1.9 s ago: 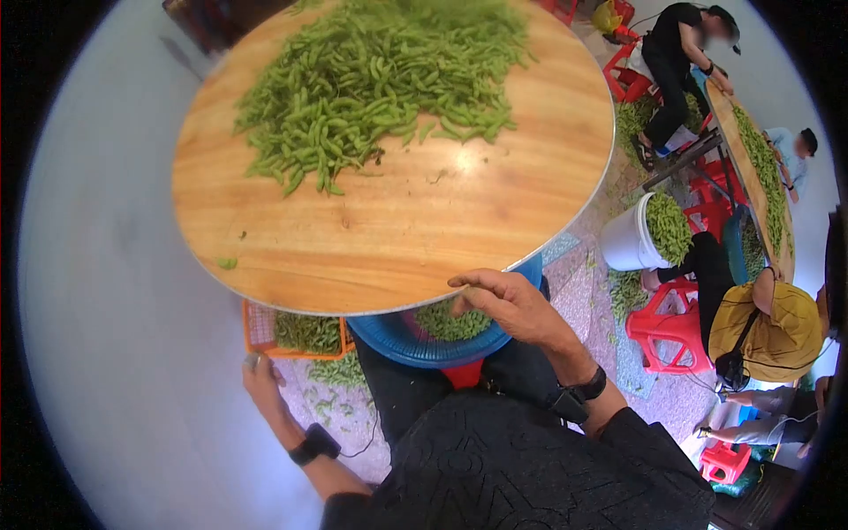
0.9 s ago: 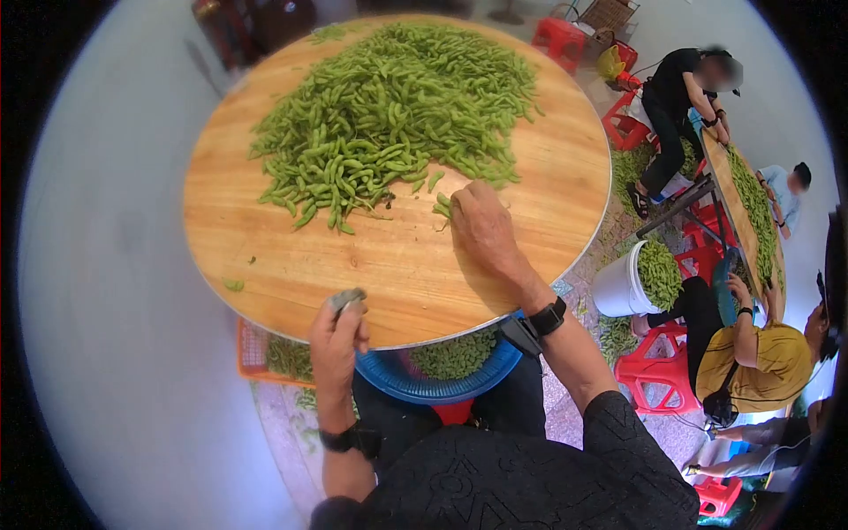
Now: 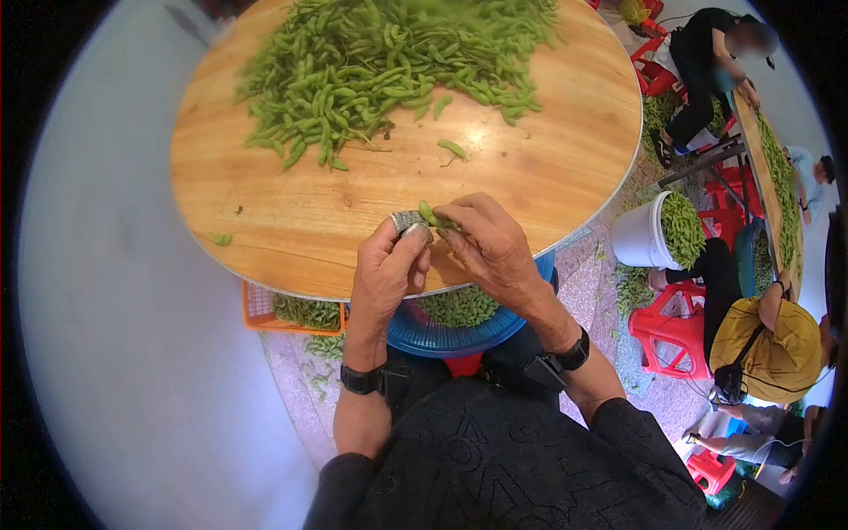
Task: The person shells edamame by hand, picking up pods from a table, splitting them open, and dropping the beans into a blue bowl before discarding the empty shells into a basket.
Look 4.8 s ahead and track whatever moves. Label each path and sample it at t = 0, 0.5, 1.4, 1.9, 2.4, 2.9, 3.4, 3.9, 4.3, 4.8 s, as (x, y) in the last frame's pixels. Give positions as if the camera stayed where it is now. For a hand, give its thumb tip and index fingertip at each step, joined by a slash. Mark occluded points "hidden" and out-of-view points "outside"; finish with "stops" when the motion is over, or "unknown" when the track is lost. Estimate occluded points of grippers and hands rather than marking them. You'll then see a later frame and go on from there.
green edamame pod: (429, 215) (432, 219) (431, 225) (433, 230) (432, 232) (428, 218) (424, 220) (419, 213) stops
left hand: (421, 230)/(427, 239) (422, 234)/(428, 242) (423, 234)/(425, 243) (419, 237)/(423, 243) (412, 236)/(419, 239) (420, 233)/(423, 241) (416, 225)/(420, 239) (409, 220)/(416, 228) (405, 220)/(414, 223) (402, 226)/(412, 224)
right hand: (453, 234)/(444, 209) (451, 243)/(445, 217) (446, 239)/(437, 227) (448, 234)/(435, 229) (451, 227)/(433, 224) (435, 221)/(425, 212) (431, 208)/(419, 215) (436, 211)/(420, 211) (431, 215)/(419, 217) (426, 211)/(422, 221)

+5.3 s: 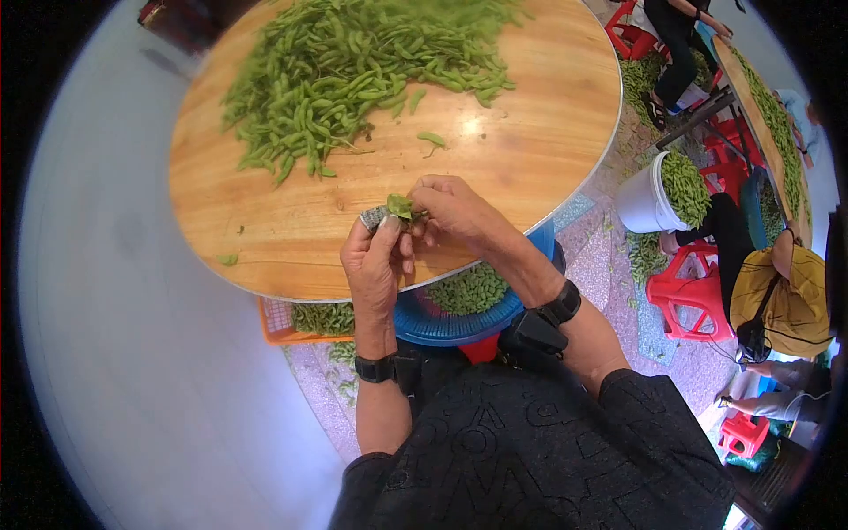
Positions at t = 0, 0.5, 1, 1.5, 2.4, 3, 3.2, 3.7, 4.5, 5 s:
green edamame pod: (399, 207) (401, 207) (384, 209) (279, 331) hidden hidden hidden hidden hidden hidden
green edamame pod: hidden hidden hidden (445, 222) (423, 228) (409, 247) (409, 250) (413, 258) (415, 254) (419, 253)
shelled edamame beans: hidden hidden (426, 217) (468, 267) hidden hidden hidden hidden hidden hidden
left hand: (390, 219)/(400, 216) (390, 218)/(400, 220) (368, 221)/(376, 219) (275, 343)/(278, 339) (377, 283)/(384, 272) (403, 259)/(413, 254) (400, 261)/(412, 257) (403, 264)/(414, 260) stops
right hand: (408, 200)/(410, 214) (413, 203)/(407, 213) (418, 195)/(401, 214) (466, 239)/(441, 258) (440, 240)/(443, 231) (437, 255)/(423, 242) (436, 259)/(424, 247) (438, 264)/(423, 252) (434, 254)/(422, 247) (432, 248)/(424, 254)

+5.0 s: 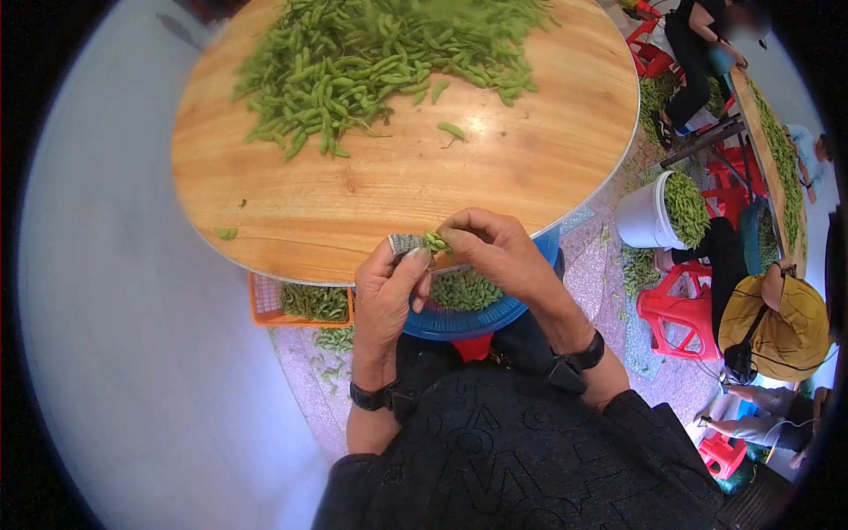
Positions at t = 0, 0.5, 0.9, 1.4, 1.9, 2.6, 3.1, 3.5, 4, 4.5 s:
green edamame pod: hidden hidden hidden hidden hidden hidden hidden (418, 86) (410, 149) (417, 173)
left hand: (421, 251)/(428, 256) (423, 252)/(432, 253) (425, 254)/(433, 261) (422, 251)/(425, 255) (417, 249)/(424, 254) (271, 316)/(275, 318) (271, 314)/(276, 317) (272, 277)/(275, 266) (394, 176)/(407, 176) (409, 184)/(422, 187)
right hand: (447, 239)/(437, 245) (437, 241)/(430, 231) (441, 239)/(431, 240) (441, 237)/(432, 230) (433, 237)/(422, 240) (479, 295)/(464, 277) (449, 143)/(446, 134) (429, 84)/(422, 75) (430, 160)/(423, 145) (445, 185)/(432, 165)

